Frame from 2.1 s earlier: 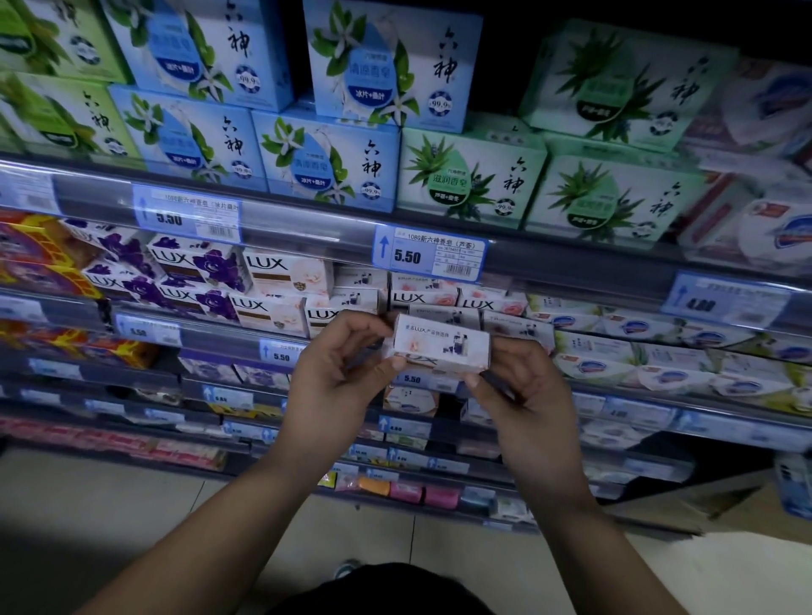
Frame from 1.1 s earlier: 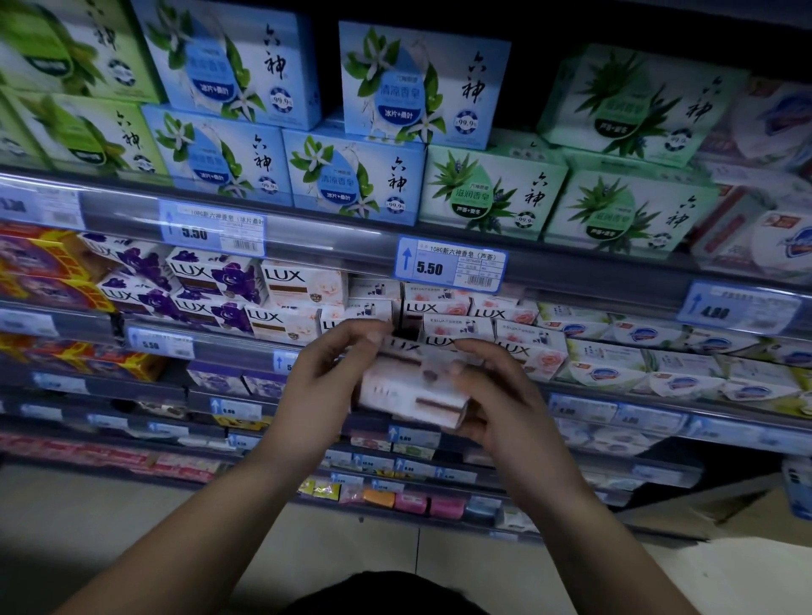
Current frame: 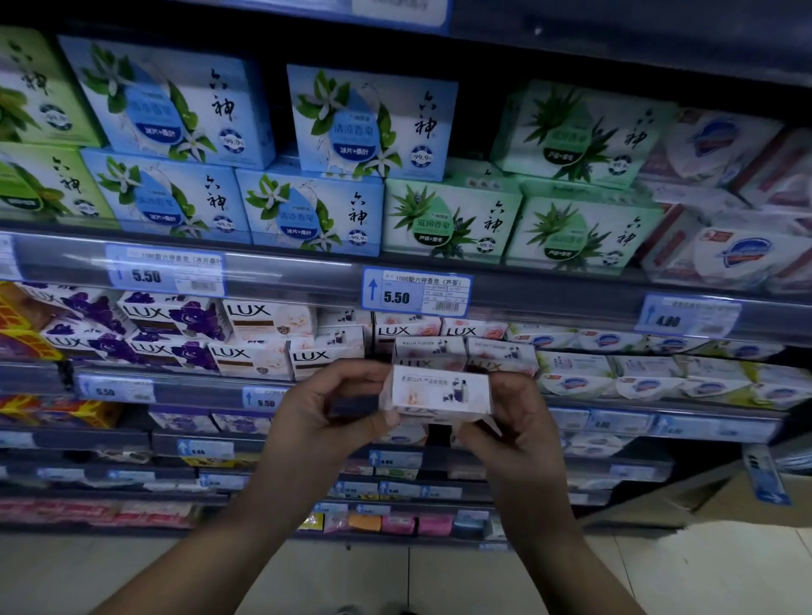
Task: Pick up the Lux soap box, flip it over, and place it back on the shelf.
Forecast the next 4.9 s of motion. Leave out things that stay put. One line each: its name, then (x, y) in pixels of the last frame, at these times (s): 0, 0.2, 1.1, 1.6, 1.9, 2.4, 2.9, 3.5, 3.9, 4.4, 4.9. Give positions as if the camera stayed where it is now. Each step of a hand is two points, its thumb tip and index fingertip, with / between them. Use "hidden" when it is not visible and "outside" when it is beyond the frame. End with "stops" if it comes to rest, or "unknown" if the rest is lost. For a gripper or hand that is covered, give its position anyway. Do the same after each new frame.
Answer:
white Lux soap box: (438, 394) (436, 382) (366, 325) (373, 325) stops
white Lux soap box: (270, 318) (270, 318) (270, 318) (260, 318) (256, 332) (220, 379) (224, 396) (196, 381) (200, 380) (231, 372) (264, 335)
left hand: (392, 417)/(390, 376) (404, 400)/(393, 369) (336, 364)/(324, 315) (236, 362)/(221, 315) (231, 364)/(225, 335) (179, 376)/(188, 361) (178, 386)/(182, 340) (150, 367)/(175, 338) (154, 363)/(181, 338) (187, 394)/(191, 345) (221, 369)/(221, 314)
right hand: (459, 419)/(468, 390) (465, 403)/(472, 367) (403, 353)/(402, 316) (259, 378)/(265, 328) (276, 384)/(294, 341) (258, 379)/(270, 376) (272, 393)/(253, 373) (235, 381)/(256, 345) (237, 383)/(251, 348) (265, 403)/(260, 353) (286, 375)/(301, 327)

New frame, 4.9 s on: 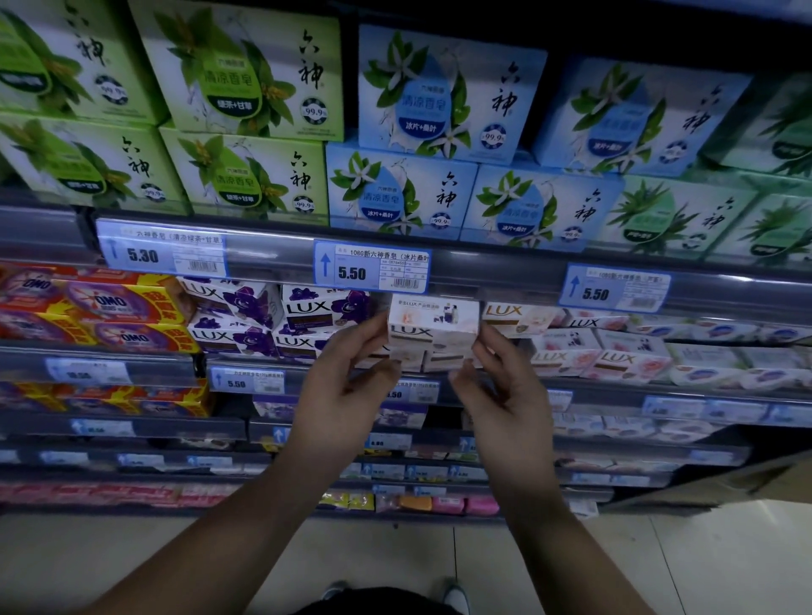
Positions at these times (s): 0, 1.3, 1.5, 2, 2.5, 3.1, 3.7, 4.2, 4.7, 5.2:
white Lux soap box: (433, 330) (417, 315) stops
purple-and-white Lux soap box: (325, 306) (323, 307) (326, 317) (313, 387) (306, 390) (287, 394) (297, 388) (320, 352) (323, 313) (326, 310)
left hand: (391, 364)/(392, 310) (296, 359)/(277, 306) (290, 365)/(278, 321) (268, 400)/(254, 365) (258, 392)/(258, 355) (216, 368)/(235, 403) (237, 408)/(243, 353) (274, 378)/(266, 344) (290, 370)/(273, 309) (246, 371)/(243, 333)
right hand: (458, 370)/(475, 323) (332, 383)/(350, 322) (347, 381)/(368, 322) (348, 407)/(354, 388) (361, 368)/(331, 373) (330, 368)/(318, 401) (332, 427)/(330, 369) (353, 383)/(355, 358) (347, 378)/(358, 323) (332, 387)/(332, 352)

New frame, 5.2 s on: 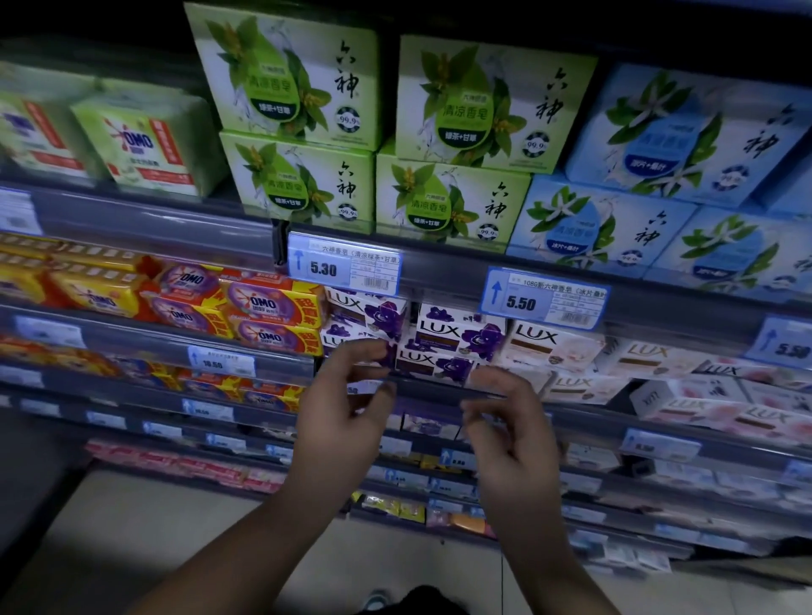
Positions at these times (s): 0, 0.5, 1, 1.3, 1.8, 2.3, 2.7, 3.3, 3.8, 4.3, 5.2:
purple-and-white Lux soap box: (365, 312) (367, 313) (374, 330) (373, 374) (319, 363) (277, 365) (313, 389) (340, 395) (326, 395) (333, 385) (374, 315)
left hand: (383, 384)/(385, 347) (352, 359)/(329, 300) (356, 348)/(333, 332) (349, 381)/(326, 358) (281, 403)/(291, 326) (228, 366)/(251, 323) (255, 351)/(288, 377) (281, 363)/(300, 367) (303, 401)/(304, 360) (306, 397)/(305, 345) (338, 372)/(331, 305)
right hand: (473, 413)/(474, 377) (398, 400)/(404, 349) (396, 396)/(418, 332) (404, 399)/(415, 374) (362, 373)/(372, 353) (329, 379)/(341, 353) (356, 373)/(375, 390) (395, 399)/(382, 376) (370, 427)/(397, 370) (374, 411)/(384, 377) (373, 387)/(390, 337)

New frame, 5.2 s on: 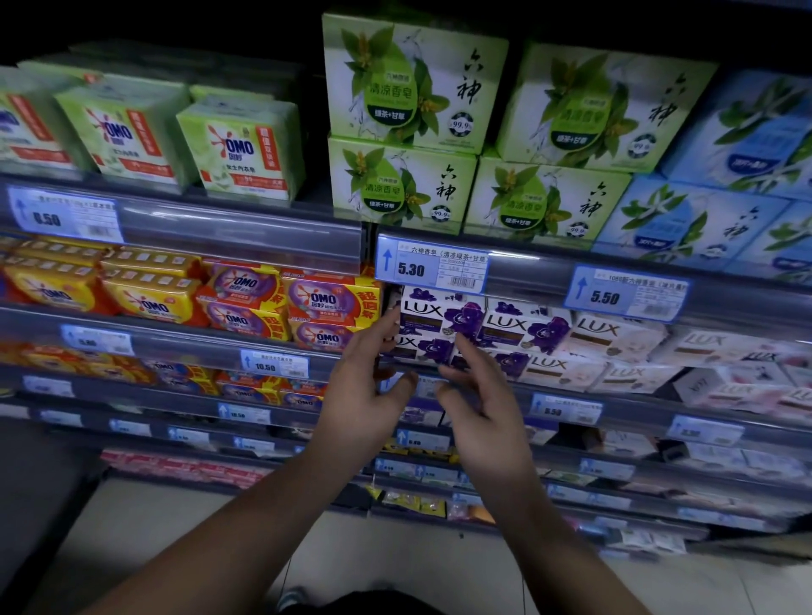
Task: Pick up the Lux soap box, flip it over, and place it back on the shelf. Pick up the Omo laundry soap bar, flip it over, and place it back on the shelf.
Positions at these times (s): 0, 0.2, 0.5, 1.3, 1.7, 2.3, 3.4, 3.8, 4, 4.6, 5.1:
orange-and-purple Omo soap pack: (331, 313) (331, 313) (331, 313) (324, 330) (341, 384) (351, 401) (359, 361) (370, 357) (368, 364) (353, 371) (337, 319)
left hand: (407, 371)/(398, 305) (403, 374)/(395, 312) (315, 355)/(305, 315) (284, 351)/(268, 337) (300, 400)/(288, 348) (309, 431)/(301, 333) (310, 388)/(324, 353) (334, 424)/(314, 327) (341, 424)/(310, 337) (313, 411)/(286, 324) (296, 352)/(274, 282)
right hand: (441, 384)/(454, 334) (435, 382)/(446, 332) (380, 381)/(390, 328) (365, 366)/(364, 367) (367, 417)/(391, 415) (398, 422)/(413, 374) (392, 410)/(429, 343) (415, 378)/(401, 344) (418, 384)/(399, 350) (405, 392)/(413, 336) (374, 346)/(384, 297)

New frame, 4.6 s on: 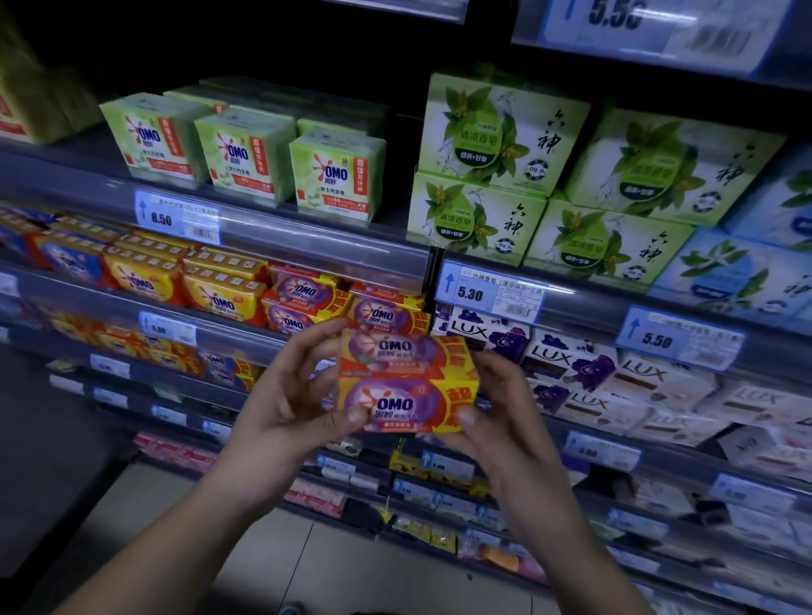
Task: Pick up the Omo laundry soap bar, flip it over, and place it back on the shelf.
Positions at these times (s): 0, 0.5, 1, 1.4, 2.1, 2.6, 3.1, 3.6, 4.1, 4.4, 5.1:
orange-and-purple Omo soap pack: (406, 382) (392, 333) (387, 329) stops
orange-and-purple Omo soap pack: (303, 304) (303, 304) (303, 304) (303, 304) (298, 307) (272, 321) (275, 357) (279, 384) (295, 383) (289, 377) (286, 379)
left hand: (369, 412)/(351, 331) (354, 358)/(341, 292) (360, 316)/(346, 300) (258, 321)/(262, 299) (260, 332)/(256, 291) (220, 316)/(220, 330) (222, 373)/(221, 318) (214, 403)/(214, 315) (221, 406)/(245, 336) (228, 411)/(237, 325) (233, 425)/(209, 344)
right hand: (458, 406)/(465, 356) (426, 361)/(438, 317) (396, 370)/(434, 315) (340, 389)/(338, 359) (301, 370)/(326, 328) (292, 362)/(296, 346) (283, 402)/(310, 349) (296, 412)/(347, 353) (310, 428)/(336, 383) (328, 403)/(329, 375) (341, 395)/(332, 376)

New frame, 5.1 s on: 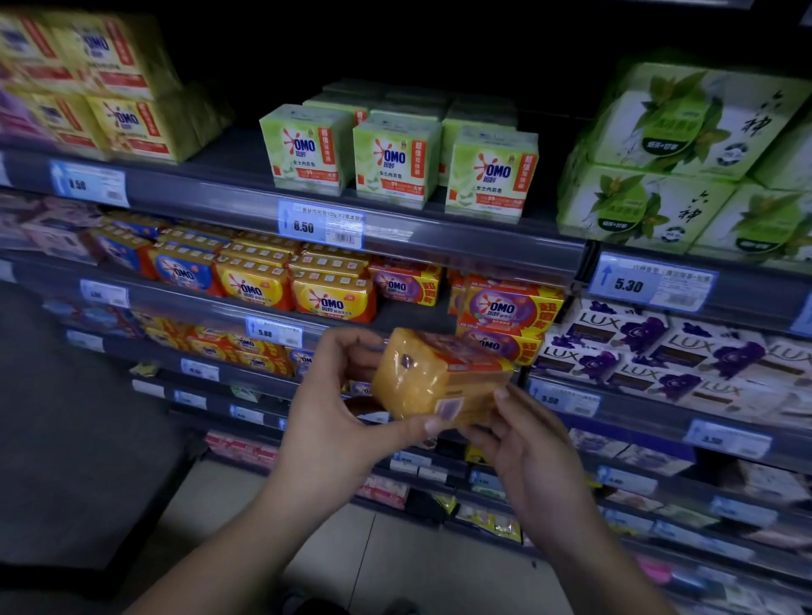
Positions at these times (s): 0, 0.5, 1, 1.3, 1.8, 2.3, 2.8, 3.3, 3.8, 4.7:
orange-and-purple Omo soap pack: (440, 378) (424, 373) (438, 373) (417, 360) (400, 318) (409, 310) (408, 302) stops
yellow Omo soap bar: (332, 298) (332, 298) (332, 298) (332, 298) (332, 298) (332, 298) (332, 298) (332, 298) (334, 295) (319, 325)
left hand: (439, 425)/(387, 347) (394, 410)/(389, 336) (392, 403)/(395, 339) (372, 377)/(373, 324) (363, 333)/(366, 292) (369, 347)/(375, 296) (391, 365)/(378, 295) (297, 338)/(292, 296) (302, 325)/(298, 282) (247, 298)/(249, 283)
right hand: (498, 392)/(472, 373) (462, 422)/(493, 348) (473, 400)/(486, 372) (448, 396)/(464, 358) (412, 372)/(436, 322) (421, 364)/(440, 326) (398, 355)/(419, 313) (348, 355)/(356, 322) (324, 321)/(332, 285) (344, 329)/(347, 314)

